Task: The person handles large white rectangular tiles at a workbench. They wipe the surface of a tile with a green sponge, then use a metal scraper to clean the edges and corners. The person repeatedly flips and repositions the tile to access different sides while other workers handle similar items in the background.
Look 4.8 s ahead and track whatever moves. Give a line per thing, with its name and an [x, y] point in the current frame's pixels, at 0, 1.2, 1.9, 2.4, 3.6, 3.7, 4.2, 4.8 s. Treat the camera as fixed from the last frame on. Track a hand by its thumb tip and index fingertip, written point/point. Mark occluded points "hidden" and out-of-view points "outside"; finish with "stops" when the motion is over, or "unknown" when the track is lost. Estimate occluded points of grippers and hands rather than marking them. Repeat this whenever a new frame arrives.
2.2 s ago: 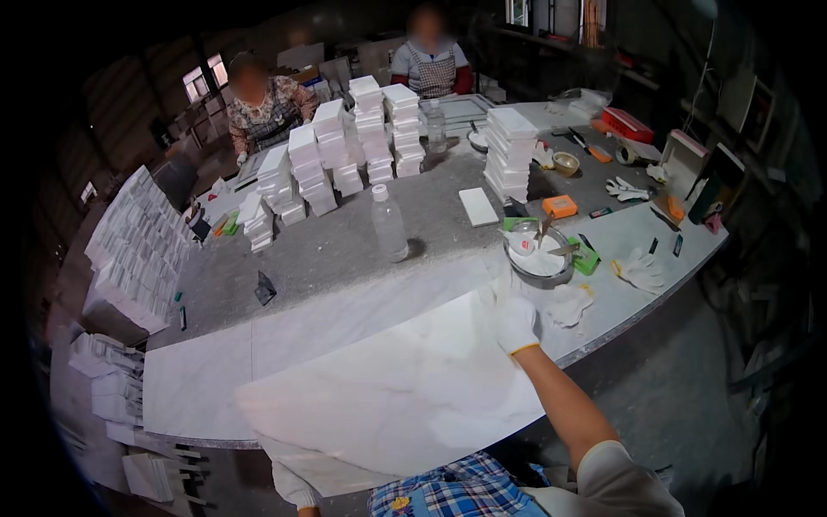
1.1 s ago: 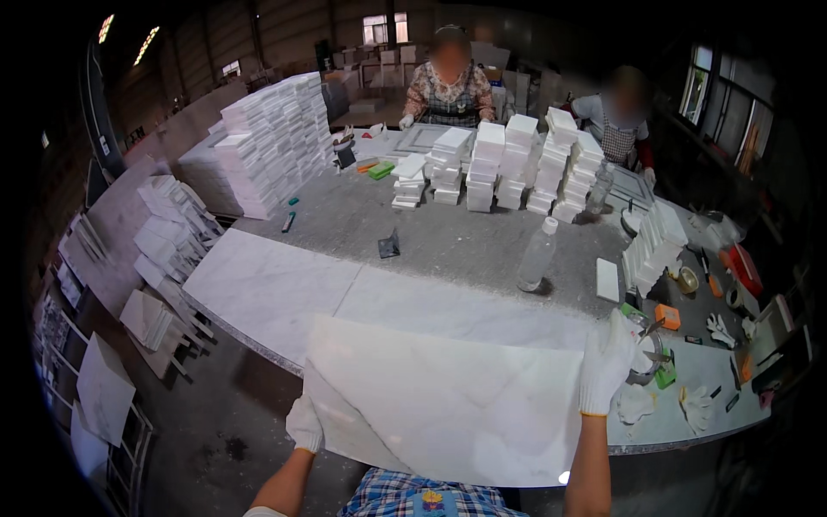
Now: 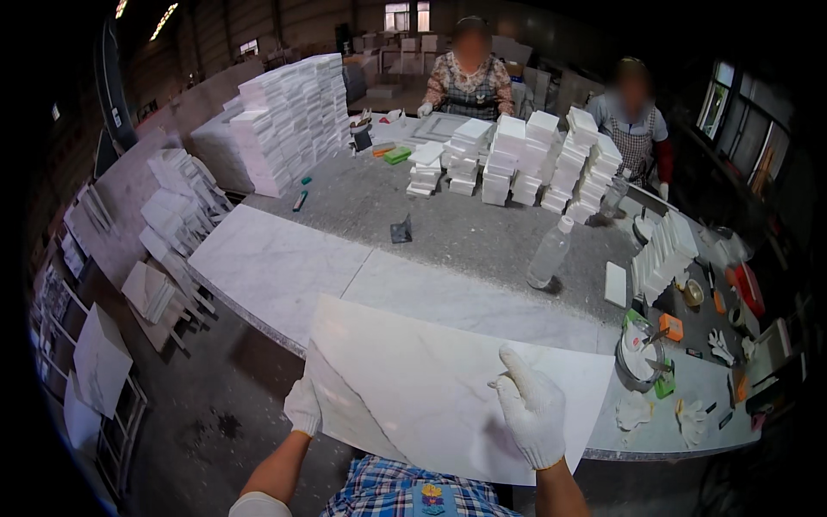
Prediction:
left hand: [307, 378]/[309, 387] [307, 378]/[309, 386] [303, 376]/[306, 382] [296, 376]/[300, 373] [325, 370]/[310, 357] [362, 384]/[346, 361] [538, 381]/[534, 335] [371, 315]/[347, 282]
right hand: [505, 384]/[507, 356] [501, 381]/[501, 364] [534, 358]/[545, 341] [594, 349]/[608, 339] [612, 348]/[610, 352] [605, 345]/[601, 351] [611, 349]/[605, 354] [611, 356]/[615, 356]

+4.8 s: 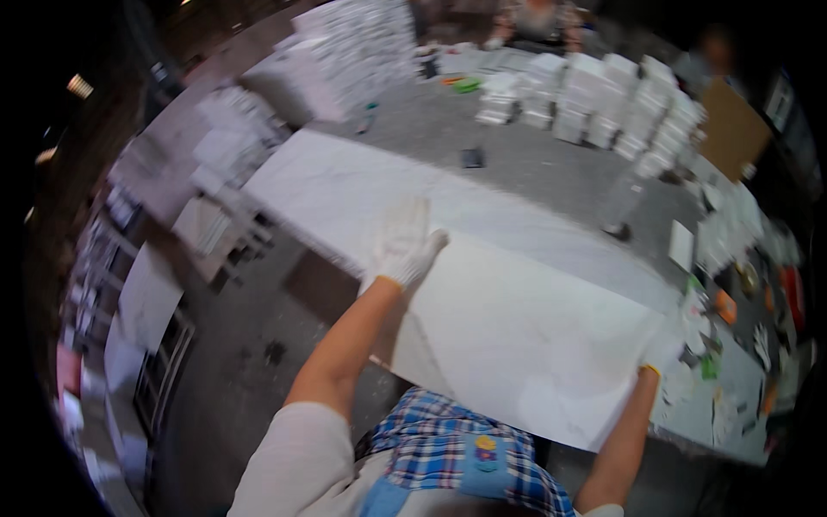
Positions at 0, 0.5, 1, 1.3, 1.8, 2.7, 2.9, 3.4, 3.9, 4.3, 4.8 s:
large white veined marble tile: [517, 336] [517, 327] [523, 325] [513, 323] [516, 330] [505, 322] [504, 323] [532, 313] [511, 324] [497, 322] [485, 325]
left hand: [441, 237]/[418, 201] [414, 198]/[398, 203] [418, 199]/[409, 206] [405, 202]/[400, 211] [430, 203]/[407, 196] [430, 287]/[397, 254] [397, 325]/[359, 299] [350, 347]/[332, 344] [381, 327]/[362, 313] [358, 305]/[361, 310] [366, 280]/[370, 297]
right hand: [671, 322]/[673, 323] [684, 330]/[693, 318] [680, 330]/[687, 320] [678, 325]/[685, 315] [676, 324]/[681, 318] [680, 318]/[687, 312] [681, 305]/[689, 300] [679, 316]/[689, 308] [683, 312]/[682, 305] [677, 320]/[683, 318] [639, 304]/[660, 295]

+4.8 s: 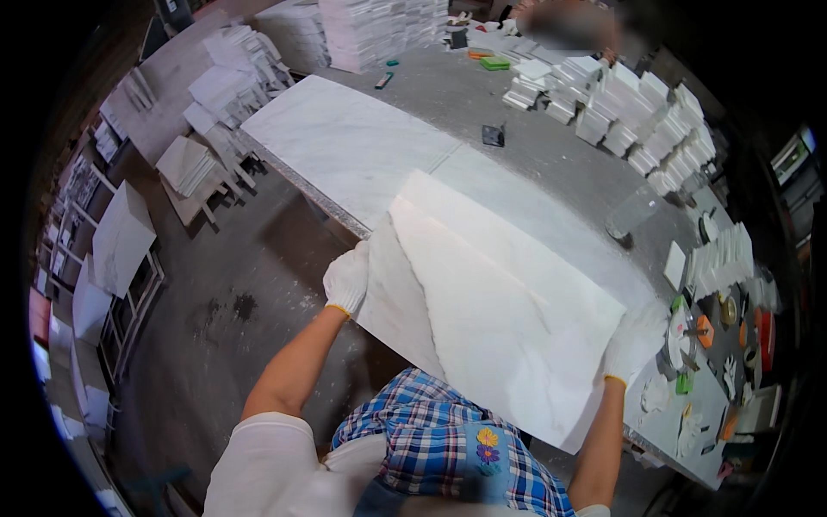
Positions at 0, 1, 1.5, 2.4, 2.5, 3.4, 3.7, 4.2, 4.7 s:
large white veined marble tile: [485, 308] [502, 304] [498, 312] [504, 321] [503, 326] [507, 319] [501, 316] [475, 294] [470, 286]
green sponge block: [684, 381] [684, 381] [684, 381] [684, 381] [684, 381] [712, 391] [649, 271] [457, 184] [465, 190]
left hand: [362, 244]/[361, 262] [356, 255]/[359, 262] [350, 250]/[349, 259] [380, 248]/[368, 223] [384, 238]/[374, 214] [400, 189]/[393, 196] [397, 187]/[397, 193] [415, 197]/[405, 205] [415, 198]/[405, 210]
right hand: [632, 309]/[652, 304] [426, 216]/[446, 180] [622, 333]/[647, 315] [667, 381]/[680, 381] [670, 382]/[687, 383] [708, 393]/[720, 395] [651, 289]/[666, 264] [464, 188]/[462, 177] [473, 196]/[472, 184]

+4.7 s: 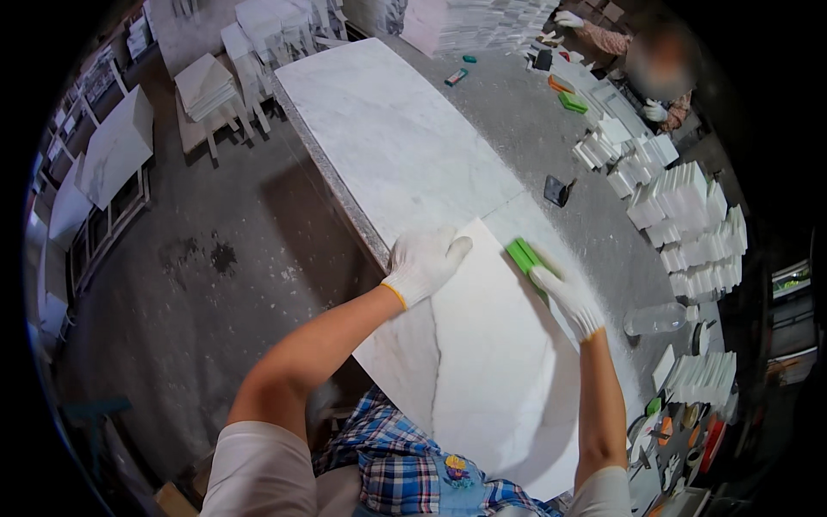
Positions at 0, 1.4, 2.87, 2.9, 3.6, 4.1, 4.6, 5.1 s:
large white veined marble tile: [491, 359] [487, 370] [487, 358] [487, 360] [488, 358] [486, 358] [497, 378] [501, 386]
green sponge block: [525, 258] [505, 231] [519, 249] [510, 238] [501, 225] [500, 223] [524, 243] [611, 372]
left hand: [467, 244]/[447, 247] [463, 236]/[451, 239] [465, 238]/[452, 245] [466, 238]/[452, 245] [468, 239]/[451, 246] [465, 239]/[450, 247] [455, 231]/[441, 237] [457, 229]/[441, 229]
right hand: [532, 270]/[529, 249] [499, 253]/[505, 221] [517, 259]/[524, 236] [511, 251]/[518, 229] [500, 235]/[509, 209] [499, 232]/[505, 208] [513, 256]/[526, 237] [593, 373]/[603, 361]

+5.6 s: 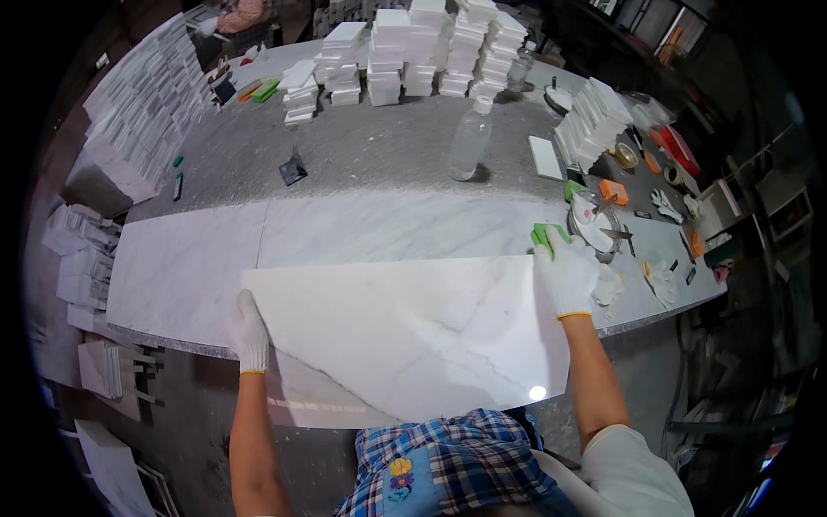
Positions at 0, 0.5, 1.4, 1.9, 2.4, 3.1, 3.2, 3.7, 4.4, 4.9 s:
green sponge block: [549, 239] [542, 239] [447, 243] [497, 238] [542, 238] [526, 243] [435, 241] [439, 241] [633, 269] [629, 276]
left hand: [246, 292]/[246, 293] [241, 293]/[243, 294] [242, 287]/[245, 291] [246, 279]/[245, 281] [238, 285]/[239, 285] [250, 283]/[249, 284] [247, 286]/[246, 289] [245, 285]/[249, 291] [286, 305]/[253, 286] [461, 392]/[448, 351]
right hand: [544, 248]/[548, 229] [539, 252]/[543, 239] [456, 260]/[457, 243] [491, 246]/[495, 234] [534, 248]/[539, 237] [517, 249]/[520, 233] [432, 255]/[432, 235] [440, 264]/[434, 234] [630, 276]/[644, 262] [620, 259]/[639, 248]

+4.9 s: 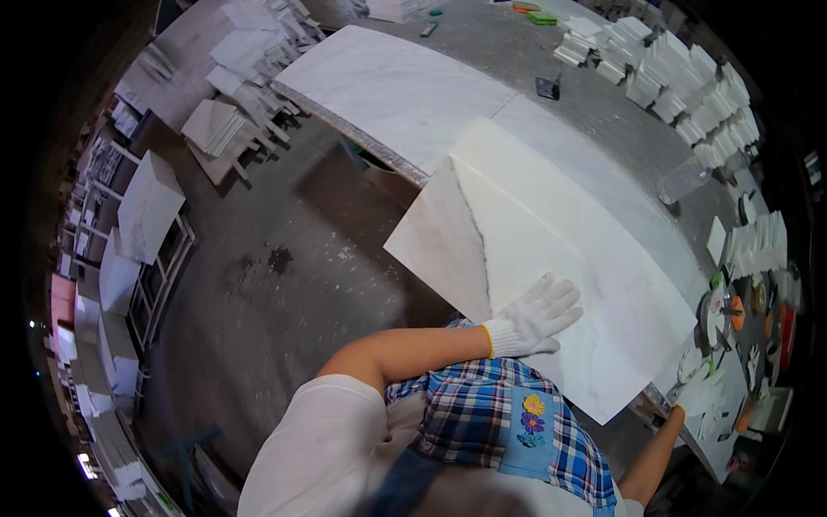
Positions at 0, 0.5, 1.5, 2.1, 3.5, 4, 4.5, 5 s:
large white veined marble tile: [549, 265] [549, 259] [552, 269] [563, 273] [559, 275] [562, 276] [562, 274] [550, 284]
left hand: [553, 350]/[577, 309] [435, 242]/[418, 202] [420, 200]/[412, 209] [421, 194]/[414, 214] [412, 190]/[410, 200] [414, 192]/[415, 203] [416, 194]/[417, 205] [401, 228]/[411, 241]
right hand: [709, 364]/[724, 370] [684, 352]/[699, 344] [672, 342]/[673, 340] [674, 347]/[675, 346] [668, 339]/[664, 338] [670, 343]/[666, 341] [674, 341]/[671, 339] [679, 325]/[673, 327]

